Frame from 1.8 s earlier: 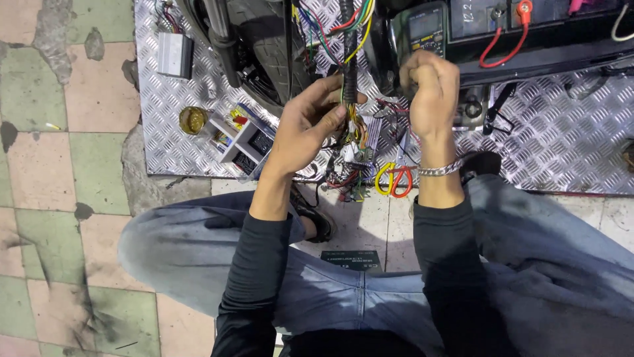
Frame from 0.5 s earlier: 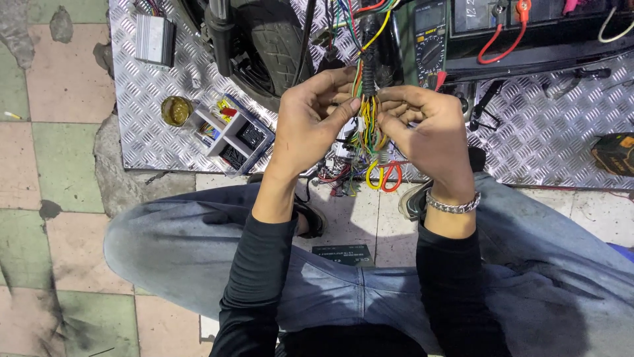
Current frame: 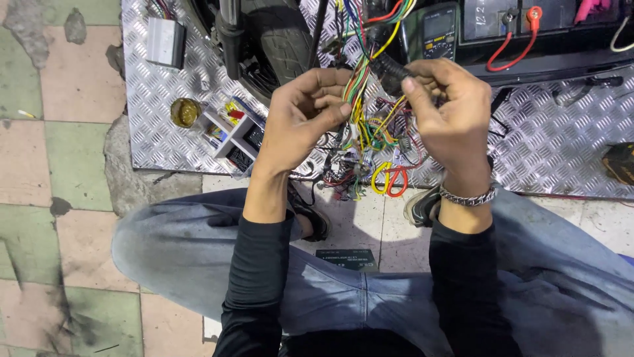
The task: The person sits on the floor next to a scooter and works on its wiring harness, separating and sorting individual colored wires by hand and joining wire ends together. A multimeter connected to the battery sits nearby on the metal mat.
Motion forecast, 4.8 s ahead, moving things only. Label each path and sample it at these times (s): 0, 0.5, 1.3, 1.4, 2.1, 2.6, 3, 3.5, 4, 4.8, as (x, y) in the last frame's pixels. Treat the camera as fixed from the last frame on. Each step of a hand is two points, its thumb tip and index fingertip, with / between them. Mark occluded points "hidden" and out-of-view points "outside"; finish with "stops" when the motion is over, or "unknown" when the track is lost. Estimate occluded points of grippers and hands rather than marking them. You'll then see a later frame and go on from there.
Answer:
wiring harness of colored wires: (361, 101) (363, 100) (366, 101) (365, 101) (365, 99) (366, 99) (370, 105) (372, 100) (368, 98) (366, 119)
left hand: (349, 113)/(351, 78) (352, 112)/(352, 78) (368, 109)/(359, 85) (366, 108)/(358, 86) (360, 107)/(353, 80) (362, 99)/(351, 69) (366, 98)/(355, 84) (368, 93)/(366, 93) (362, 97)/(363, 96) (363, 102)/(368, 96)
right hand: (408, 87)/(405, 74) (374, 109)/(380, 83) (377, 105)/(391, 91) (379, 103)/(396, 90) (396, 89)/(404, 80) (389, 107)/(383, 101) (377, 113)/(382, 97) (377, 109)/(379, 98) (384, 97)/(390, 87) (371, 128)/(376, 121)

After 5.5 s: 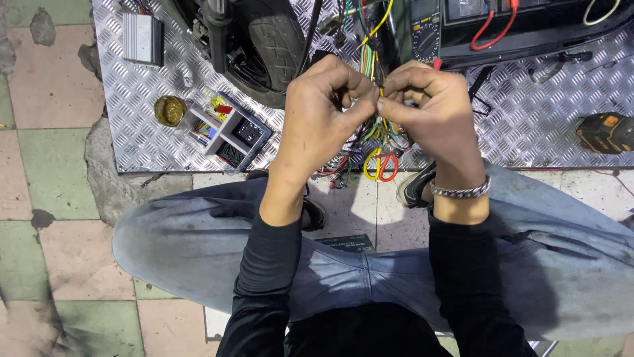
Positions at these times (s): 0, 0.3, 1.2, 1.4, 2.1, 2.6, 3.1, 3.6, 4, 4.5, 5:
left hand: (371, 100)/(367, 100) (364, 89)/(360, 89) (379, 88)/(380, 79) (373, 88)/(370, 70) (349, 160)/(340, 152) (362, 118)/(359, 101) (371, 91)/(370, 88) (378, 101)/(387, 96) (370, 94)/(366, 80) (363, 103)/(360, 84) (365, 106)/(360, 86)
right hand: (383, 105)/(385, 96) (394, 98)/(393, 85) (386, 97)/(388, 84) (382, 97)/(383, 83) (377, 100)/(379, 90) (383, 94)/(379, 86) (388, 82)/(380, 82) (397, 76)/(387, 74) (385, 82)/(379, 79) (388, 83)/(381, 80) (382, 88)/(379, 83)

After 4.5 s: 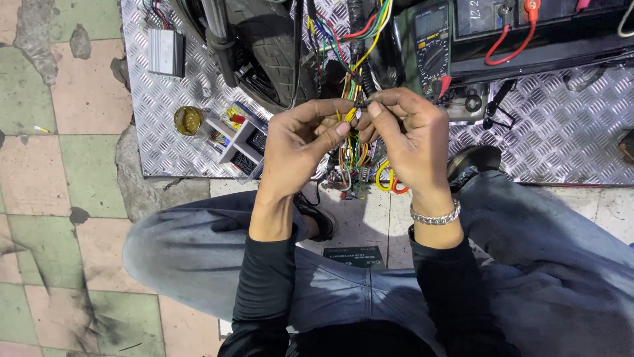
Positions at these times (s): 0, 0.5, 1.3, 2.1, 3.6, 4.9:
wiring harness of colored wires: (353, 116) (353, 117) (369, 123) (345, 107) (350, 106) (351, 109)
left hand: (348, 126)/(347, 106) (351, 128)/(347, 108) (365, 133)/(370, 116) (345, 129)/(345, 111) (343, 110)/(346, 107) (362, 105)/(346, 109)
right hand: (375, 105)/(369, 101) (368, 111)/(366, 106) (398, 145)/(379, 146) (397, 141)/(394, 98) (350, 118)/(351, 110) (347, 110)/(351, 121)

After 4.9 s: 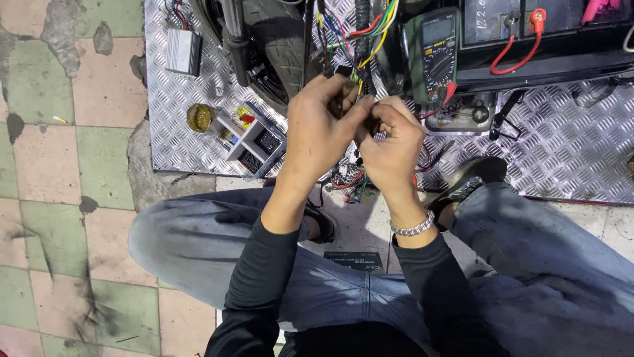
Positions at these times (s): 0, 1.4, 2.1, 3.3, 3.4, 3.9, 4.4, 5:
wiring harness of colored wires: (359, 107) (357, 110) (355, 107) (357, 108) (356, 107) (382, 92) (376, 88) (374, 89)
left hand: (369, 103)/(354, 106) (291, 137)/(288, 121) (357, 113)/(354, 106) (340, 113)/(332, 106) (343, 111)/(334, 103) (367, 81)/(366, 68) (364, 95)/(360, 85) (359, 97)/(356, 87)
right hand: (355, 108)/(359, 118) (369, 111)/(365, 109) (363, 113)/(358, 111) (369, 107)/(373, 100) (368, 108)/(372, 102) (417, 56)/(412, 56) (406, 73)/(403, 71) (399, 82)/(401, 74)

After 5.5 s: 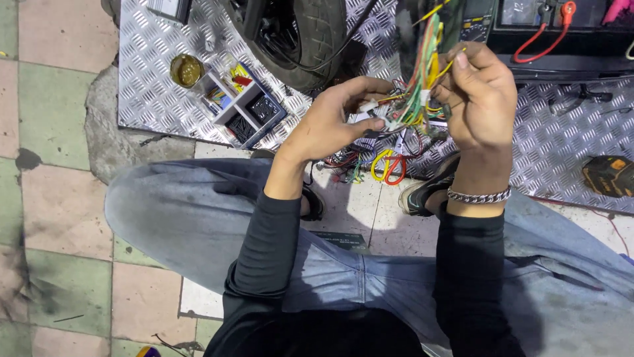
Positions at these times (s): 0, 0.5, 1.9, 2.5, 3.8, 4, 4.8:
wiring harness of colored wires: (424, 77) (423, 77) (376, 77) (377, 83) (390, 79) (397, 78) (393, 84)
left hand: (381, 131)/(391, 89) (373, 99)/(372, 89) (349, 102)/(349, 98) (360, 102)/(357, 97) (366, 80)/(367, 66) (401, 83)/(402, 60) (383, 82)/(387, 74)
right hand: (462, 58)/(454, 56) (458, 59)/(444, 52) (419, 68)/(419, 66) (402, 82)/(405, 73) (400, 88)/(405, 78) (388, 97)/(401, 79) (391, 99)/(405, 88)

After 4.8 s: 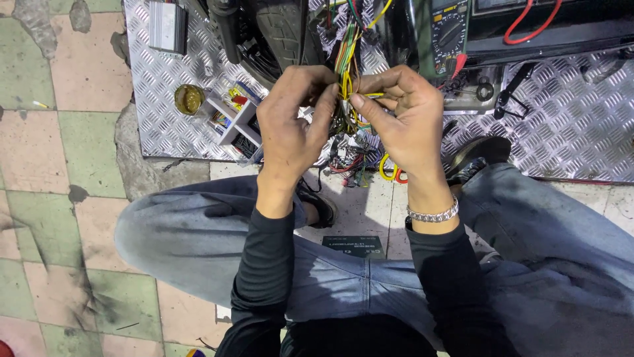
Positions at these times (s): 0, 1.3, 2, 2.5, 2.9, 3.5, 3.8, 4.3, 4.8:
left hand: (333, 91)/(333, 83) (342, 91)/(346, 78) (344, 92)/(345, 80) (335, 93)/(332, 74) (338, 88)/(340, 83) (355, 96)/(347, 81) (341, 97)/(342, 84) (341, 93)/(341, 64) (338, 94)/(335, 74)
right hand: (354, 103)/(366, 90) (358, 102)/(373, 84) (354, 106)/(373, 74) (348, 97)/(357, 83) (345, 91)/(350, 81) (350, 114)/(370, 55) (351, 114)/(362, 67) (359, 113)/(360, 75) (361, 103)/(358, 90)

